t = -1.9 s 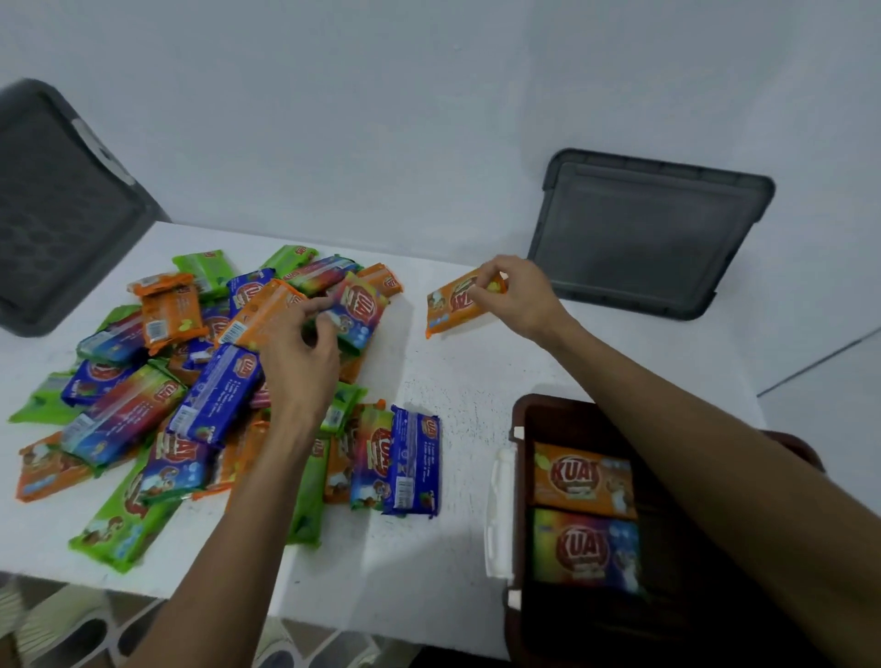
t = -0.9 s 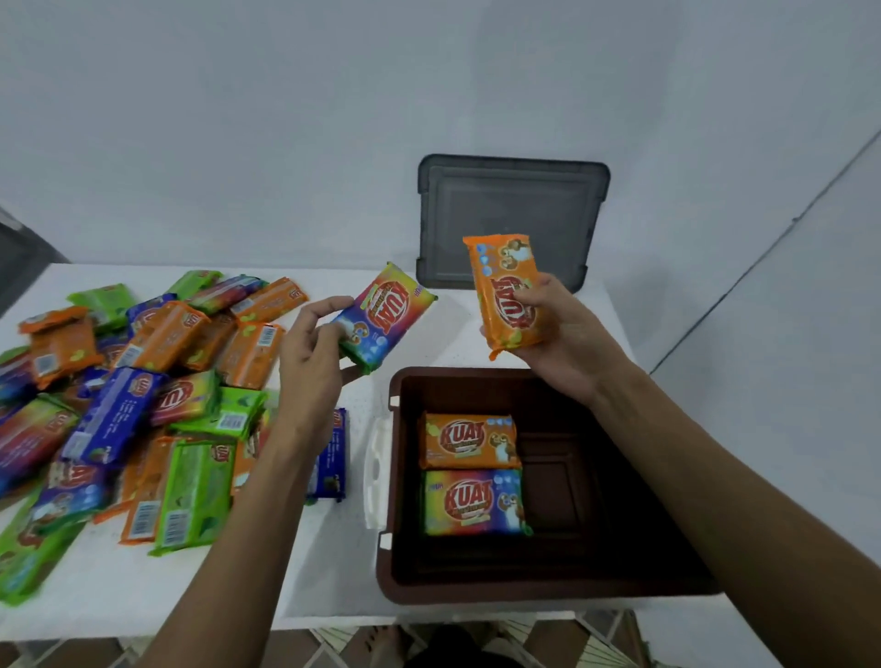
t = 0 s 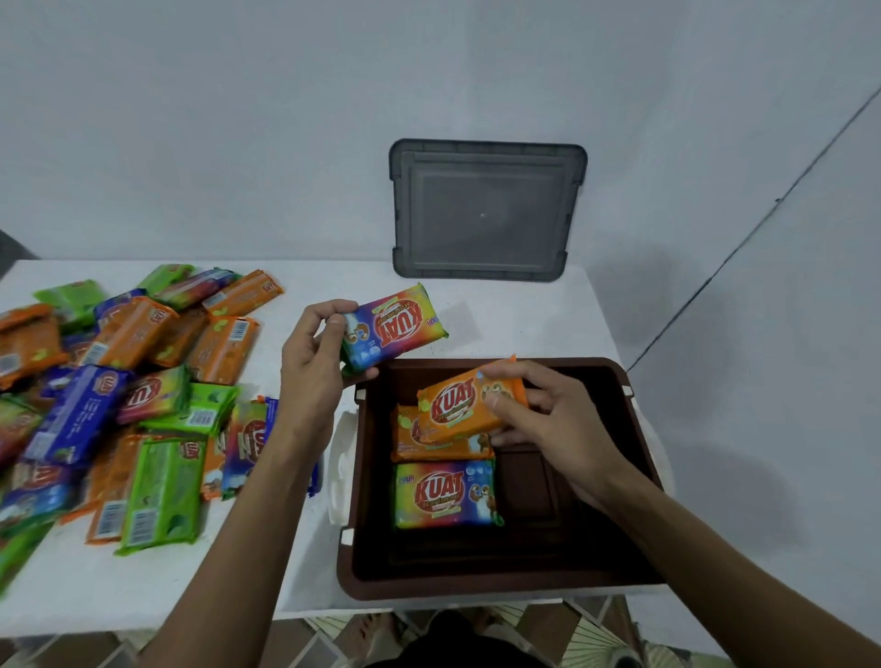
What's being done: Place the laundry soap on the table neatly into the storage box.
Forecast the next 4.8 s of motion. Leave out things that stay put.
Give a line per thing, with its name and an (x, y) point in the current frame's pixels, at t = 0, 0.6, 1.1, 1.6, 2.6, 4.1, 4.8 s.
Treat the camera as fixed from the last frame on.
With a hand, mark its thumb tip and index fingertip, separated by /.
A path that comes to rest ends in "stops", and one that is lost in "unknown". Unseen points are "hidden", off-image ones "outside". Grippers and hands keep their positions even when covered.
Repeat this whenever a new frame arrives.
orange laundry soap bar: (468, 401) (441, 424) (430, 427) stops
rainbow laundry soap bar: (392, 328) (395, 331) (408, 348) (451, 401) (446, 485) stops
left hand: (334, 315)/(351, 308) (340, 315)/(355, 307) (356, 318)/(368, 304) (387, 334)/(395, 307) (366, 396)/(388, 381) (180, 389)/(184, 371) (162, 396)/(167, 377)
right hand: (492, 397)/(484, 374) (463, 426)/(464, 399) (479, 350)/(480, 327) (448, 414)/(442, 352) (462, 485)/(461, 463) (265, 317)/(270, 309) (249, 353)/(194, 342)

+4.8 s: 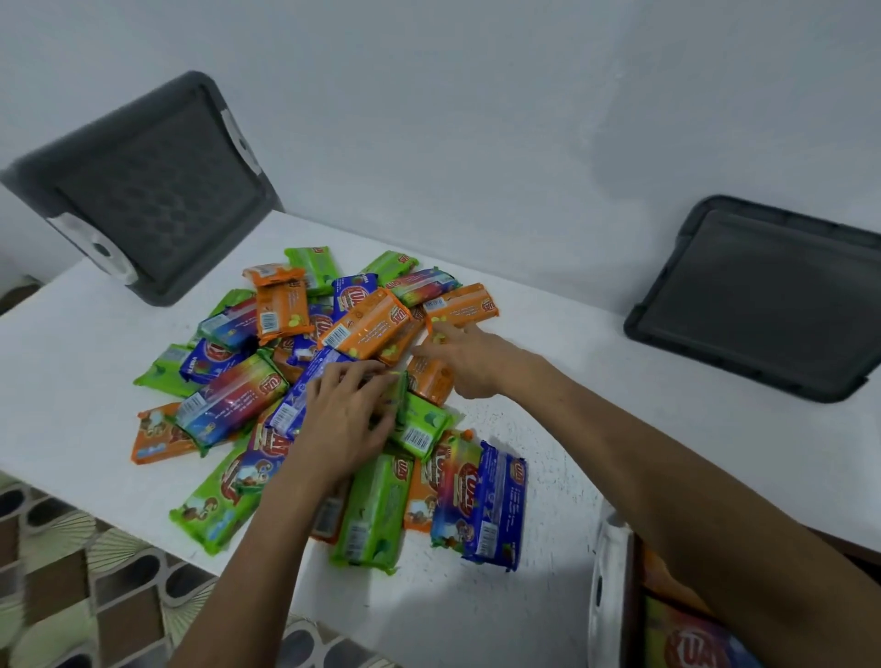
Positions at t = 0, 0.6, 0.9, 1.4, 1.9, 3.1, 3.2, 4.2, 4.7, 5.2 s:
orange laundry soap bar: (432, 370) (462, 339) (513, 336) (656, 399) (870, 531) (737, 586) (733, 583) (726, 575) stops
rainbow laundry soap bar: (390, 397) (394, 393) (402, 380) (468, 364) (625, 429) (714, 475) (716, 476) (763, 634) (711, 655) (701, 654)
left hand: (395, 407)/(392, 381) (382, 406)/(413, 349) (410, 408)/(432, 329) (479, 365)/(455, 342) (604, 406)/(581, 401) (704, 478)/(689, 445) (705, 479)/(692, 445) (708, 543)/(709, 520) (658, 543)/(669, 512) (654, 553)/(669, 529)
right hand: (463, 377)/(414, 346) (470, 380)/(442, 314) (522, 366)/(525, 299) (656, 381)/(709, 384) (879, 524)/outside (779, 600)/(769, 552) (776, 599)/(769, 551) outside/(848, 639) outside/(776, 658) (804, 664)/(787, 608)

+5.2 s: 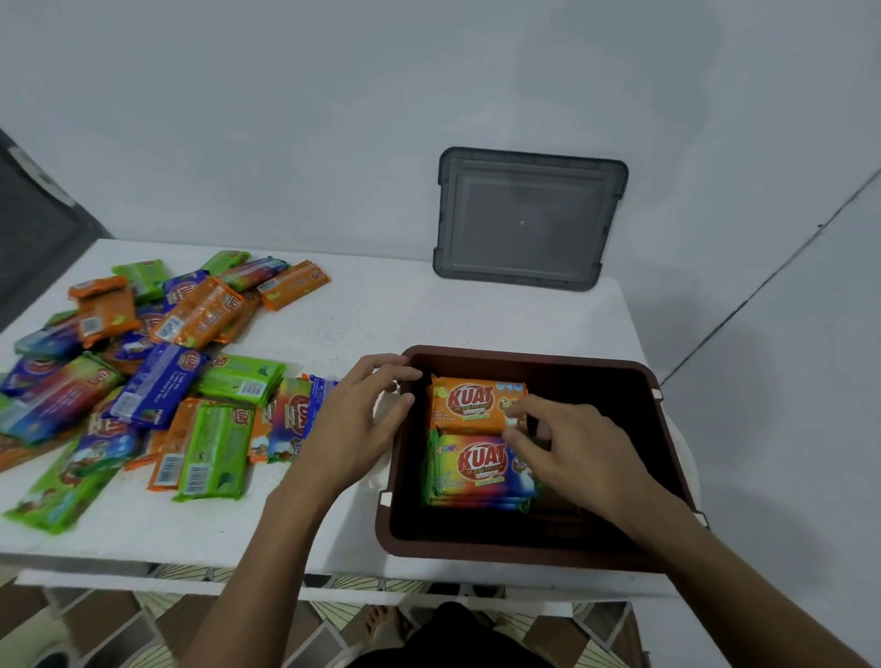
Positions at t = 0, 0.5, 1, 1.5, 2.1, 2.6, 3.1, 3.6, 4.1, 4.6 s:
blue laundry soap bar: (319, 404) (319, 404) (320, 418) (328, 427) (294, 338) (357, 304) (481, 327) (604, 381) (581, 420) (567, 429)
green laundry soap bar: (240, 379) (240, 379) (246, 375) (251, 377) (246, 348) (274, 299) (382, 317) (451, 322) (459, 327) (461, 329)
left hand: (408, 393)/(420, 375) (293, 391)/(305, 375) (248, 394)/(243, 359) (261, 401)/(266, 348) (265, 373)/(251, 317) (271, 308)/(242, 271) (344, 328)/(362, 296) (425, 317)/(436, 287) (440, 324)/(448, 293) (440, 328)/(451, 295)
right hand: (503, 427)/(504, 403) (387, 343)/(385, 329) (312, 440)/(312, 367) (312, 469)/(300, 376) (303, 358)/(297, 310) (406, 295)/(386, 270) (535, 308)/(513, 302) (611, 380)/(604, 353) (587, 428)/(573, 393) (574, 445)/(561, 411)

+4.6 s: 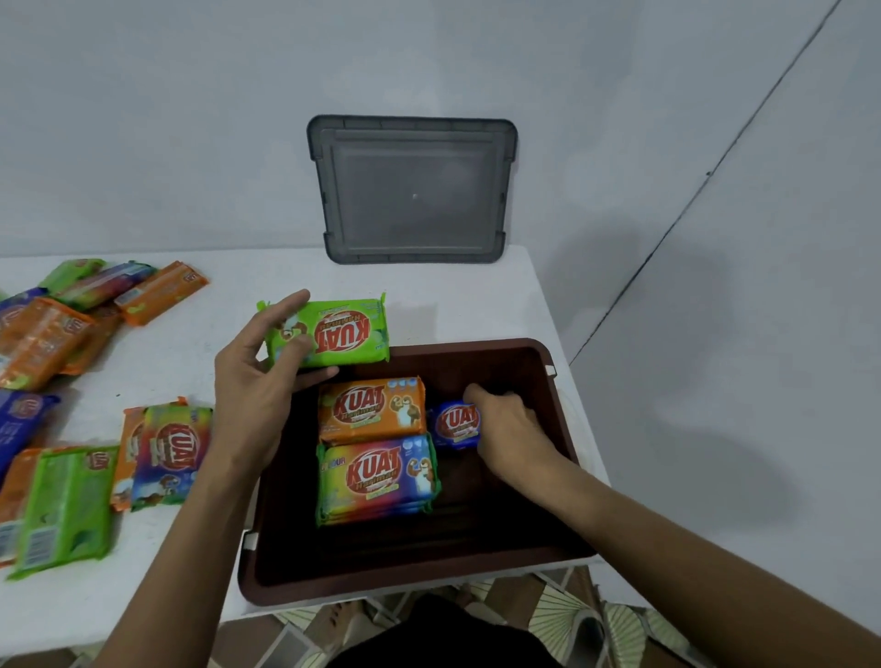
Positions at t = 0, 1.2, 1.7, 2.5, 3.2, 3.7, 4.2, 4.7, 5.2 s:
green laundry soap bar: (328, 332) (415, 372) (495, 395) (468, 471) (463, 481) (464, 479) stops
left hand: (303, 333)/(308, 295) (389, 350)/(369, 277) (356, 339)/(370, 309) (313, 361)/(329, 342) (319, 366)/(333, 345) (321, 367)/(332, 345) (287, 372)/(300, 353) (120, 442)/(128, 419) (94, 488)/(40, 460)
right hand: (478, 431)/(463, 397) (433, 373)/(463, 347) (490, 393)/(479, 332) (480, 454)/(460, 452) (461, 486)/(463, 437) (464, 478)/(465, 435) (464, 427)/(458, 405) (214, 360)/(208, 335) (168, 480)/(120, 431)

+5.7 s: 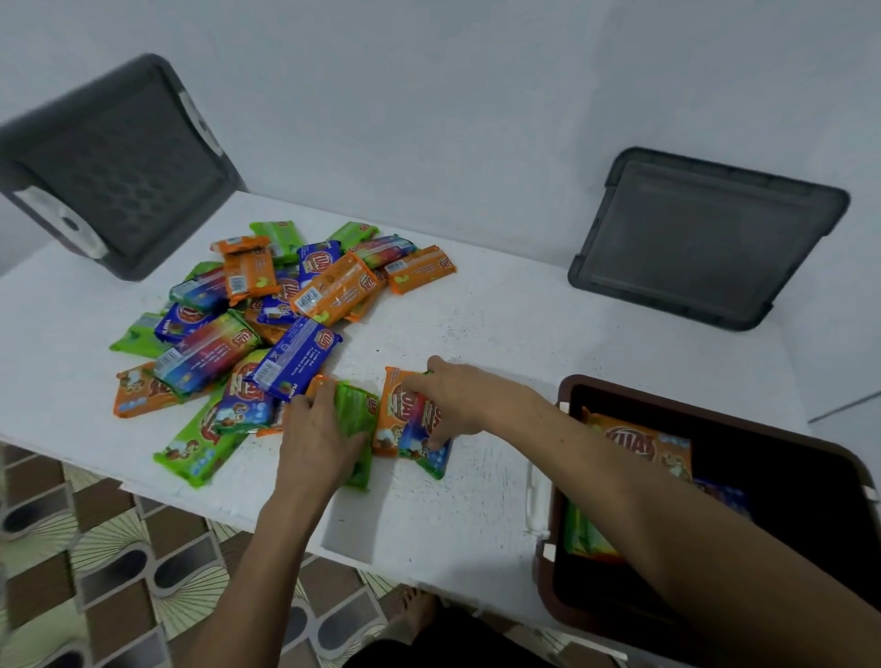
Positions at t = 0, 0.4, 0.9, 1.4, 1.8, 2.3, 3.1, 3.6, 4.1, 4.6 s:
green laundry soap bar: (354, 431) (346, 420) (285, 417) (270, 414) (269, 398) (387, 352) (656, 385) (659, 398) (674, 404) (691, 413)
blue laundry soap bar: (297, 358) (297, 358) (297, 358) (301, 364) (346, 313) (511, 296) (830, 467) (760, 494) (726, 500) (736, 506)
left hand: (369, 432)/(330, 381) (360, 411)/(336, 376) (281, 397)/(264, 371) (260, 391)/(243, 369) (255, 376)/(206, 345) (391, 339)/(353, 302) (665, 375)/(644, 326) (662, 391)/(637, 339) (667, 394)/(646, 341) (681, 402)/(653, 350)
right hand: (430, 447)/(406, 383) (424, 435)/(401, 383) (341, 345)/(308, 316) (321, 361)/(269, 326) (354, 323)/(356, 302) (532, 297)/(525, 284) (862, 459)/(861, 429) (772, 485)/(763, 452) (743, 511)/(736, 478) (752, 482)/(753, 464)

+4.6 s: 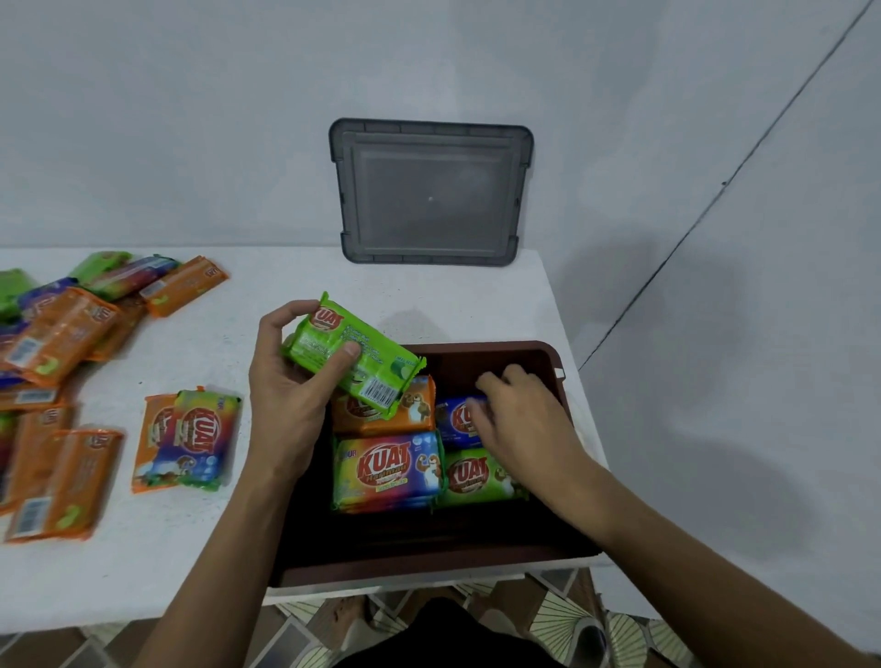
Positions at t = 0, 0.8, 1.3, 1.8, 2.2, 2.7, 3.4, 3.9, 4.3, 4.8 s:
green laundry soap bar: (354, 354) (417, 371) (492, 411) (480, 467) (473, 476) (472, 478) (457, 480) hidden hidden hidden
left hand: (354, 346)/(320, 307) (397, 397)/(403, 372) (333, 362)/(348, 344) (346, 373)/(356, 358) (347, 383)/(360, 363) (350, 385)/(362, 366) (240, 407)/(257, 392) (19, 465)/(25, 452) outside outside
right hand: (469, 394)/(476, 379) (453, 346)/(437, 345) (511, 403)/(487, 383) (493, 464)/(466, 442) (487, 471)/(474, 427) (472, 488)/(477, 428) (369, 350)/(366, 337) (87, 383)/(90, 366) outside outside

